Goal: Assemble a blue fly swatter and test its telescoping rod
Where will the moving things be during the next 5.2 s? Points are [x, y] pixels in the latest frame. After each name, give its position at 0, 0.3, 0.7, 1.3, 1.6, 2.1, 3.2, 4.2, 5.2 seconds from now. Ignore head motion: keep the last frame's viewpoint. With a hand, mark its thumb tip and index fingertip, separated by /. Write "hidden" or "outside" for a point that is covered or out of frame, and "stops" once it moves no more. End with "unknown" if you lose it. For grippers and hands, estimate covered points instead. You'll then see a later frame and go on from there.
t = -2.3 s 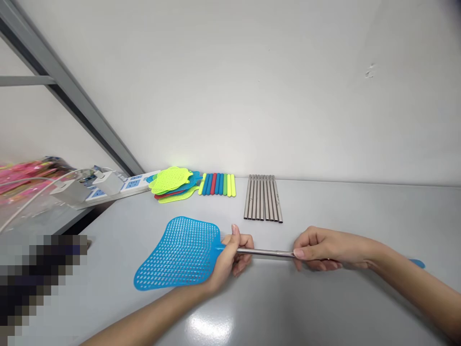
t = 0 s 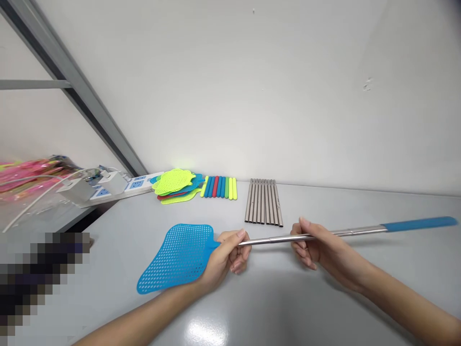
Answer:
blue fly swatter with telescoping metal rod: [282, 239] [277, 244] [279, 252] [280, 259] [282, 261] [281, 258] [283, 254] [285, 251] [290, 287]
left hand: [246, 229]/[244, 256] [251, 235]/[249, 268] [254, 242]/[250, 277] [257, 253]/[248, 277] [258, 255]/[247, 280] [264, 253]/[255, 280] [259, 239]/[273, 268] [257, 256]/[259, 257] [269, 299]/[252, 304]
right hand: [296, 221]/[303, 249] [292, 233]/[300, 264] [292, 242]/[301, 274] [290, 246]/[302, 280] [291, 247]/[304, 279] [289, 246]/[304, 277] [287, 243]/[299, 277] [288, 244]/[299, 272] [292, 271]/[318, 312]

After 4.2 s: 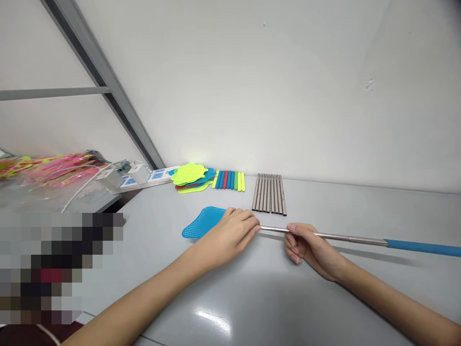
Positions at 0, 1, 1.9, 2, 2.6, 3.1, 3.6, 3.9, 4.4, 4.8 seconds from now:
blue fly swatter with telescoping metal rod: [285, 230] [288, 258] [291, 265] [293, 266] [296, 259] [294, 250] [294, 241] [296, 238] stops
left hand: [262, 231]/[263, 234] [270, 264]/[256, 269] [274, 272]/[259, 278] [276, 274]/[261, 279] [274, 265]/[264, 270] [272, 254]/[260, 260] [264, 240]/[267, 238] [259, 235]/[265, 231] [253, 230]/[257, 226] [254, 230]/[261, 229]
right hand: [289, 225]/[297, 247] [291, 246]/[311, 278] [289, 252]/[311, 287] [289, 253]/[311, 288] [277, 248]/[286, 281] [277, 241]/[280, 268] [284, 230]/[291, 255] [287, 228]/[292, 251] [289, 224]/[292, 246] [290, 223]/[294, 246]

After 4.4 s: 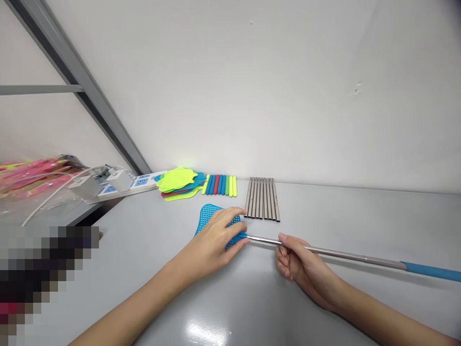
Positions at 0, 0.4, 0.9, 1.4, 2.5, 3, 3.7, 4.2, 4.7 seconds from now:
left hand: [245, 241]/[249, 236] [246, 241]/[254, 240] [248, 244]/[253, 244] [249, 245]/[253, 246] [249, 246]/[254, 248] [250, 245]/[254, 247] [249, 245]/[252, 247] [247, 242]/[256, 243] [246, 242]/[256, 242]
right hand: [283, 233]/[286, 256] [284, 231]/[289, 256] [281, 234]/[293, 260] [281, 234]/[290, 263] [281, 234]/[273, 253] [284, 233]/[279, 257] [278, 237]/[280, 256] [275, 246]/[278, 250] [277, 248]/[279, 246]

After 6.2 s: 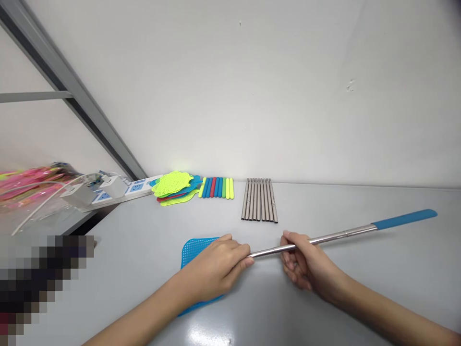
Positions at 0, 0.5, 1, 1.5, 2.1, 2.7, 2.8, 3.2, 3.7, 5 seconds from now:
blue fly swatter with telescoping metal rod: [285, 248] [286, 267] [289, 272] [284, 274] [283, 272] [282, 272] [282, 272] [282, 271] [282, 271] [282, 262]
left hand: [253, 261]/[242, 272] [258, 279]/[246, 292] [262, 282]/[252, 297] [258, 278]/[247, 284] [248, 267]/[244, 279] [243, 267]/[255, 274] [244, 268]/[254, 275] [243, 269]/[254, 276] [246, 269]/[254, 280] [251, 265]/[255, 278]
right hand: [285, 231]/[290, 259] [284, 249]/[305, 285] [279, 253]/[284, 298] [272, 260]/[263, 295] [270, 259]/[261, 293] [271, 261]/[278, 305] [271, 261]/[278, 305] [270, 262]/[281, 305] [269, 261]/[280, 294] [271, 253]/[256, 262]

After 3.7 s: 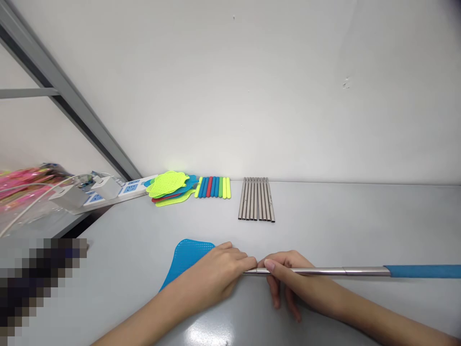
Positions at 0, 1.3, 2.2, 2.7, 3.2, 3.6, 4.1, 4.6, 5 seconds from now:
blue fly swatter with telescoping metal rod: [279, 271] [280, 262] [281, 264] [282, 256] [282, 250] [280, 253] [284, 271] [286, 277] [286, 287]
left hand: [243, 270]/[251, 281] [248, 266]/[252, 279] [243, 269]/[244, 280] [245, 261]/[245, 266] [243, 258]/[241, 261] [243, 262]/[231, 272] [248, 279]/[236, 292] [251, 284]/[240, 300] [253, 294]/[244, 309]
right hand: [266, 262]/[277, 294] [268, 254]/[253, 263] [267, 256]/[252, 263] [271, 246]/[278, 268] [291, 232]/[297, 261] [287, 237]/[304, 271] [288, 253]/[304, 291] [288, 258]/[296, 305] [286, 267]/[292, 313]

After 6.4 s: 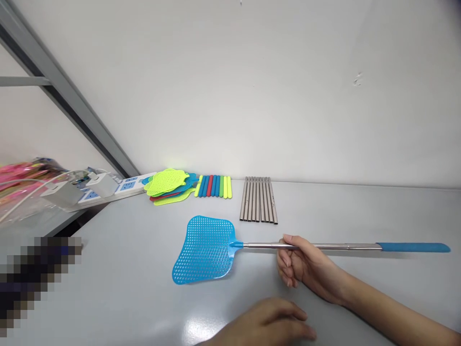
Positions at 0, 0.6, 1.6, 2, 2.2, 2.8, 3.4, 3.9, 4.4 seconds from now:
blue fly swatter with telescoping metal rod: [285, 246] [286, 244] [285, 247] [284, 248] [279, 253] [276, 252] [277, 253] [276, 267] [278, 267]
right hand: [286, 234]/[291, 265] [288, 233]/[288, 262] [286, 235]/[283, 276] [286, 233]/[284, 275] [284, 240]/[282, 284] [284, 240]/[280, 281] [283, 242]/[281, 282] [282, 253]/[282, 306] [280, 258]/[288, 306]

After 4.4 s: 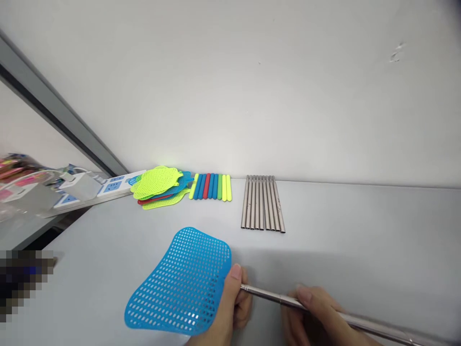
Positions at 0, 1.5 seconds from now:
blue fly swatter with telescoping metal rod: [291, 301] [301, 261]
left hand: [241, 264]/[232, 308] [258, 235]/[261, 259]
right hand: [294, 289]/outside [302, 247]/[319, 288]

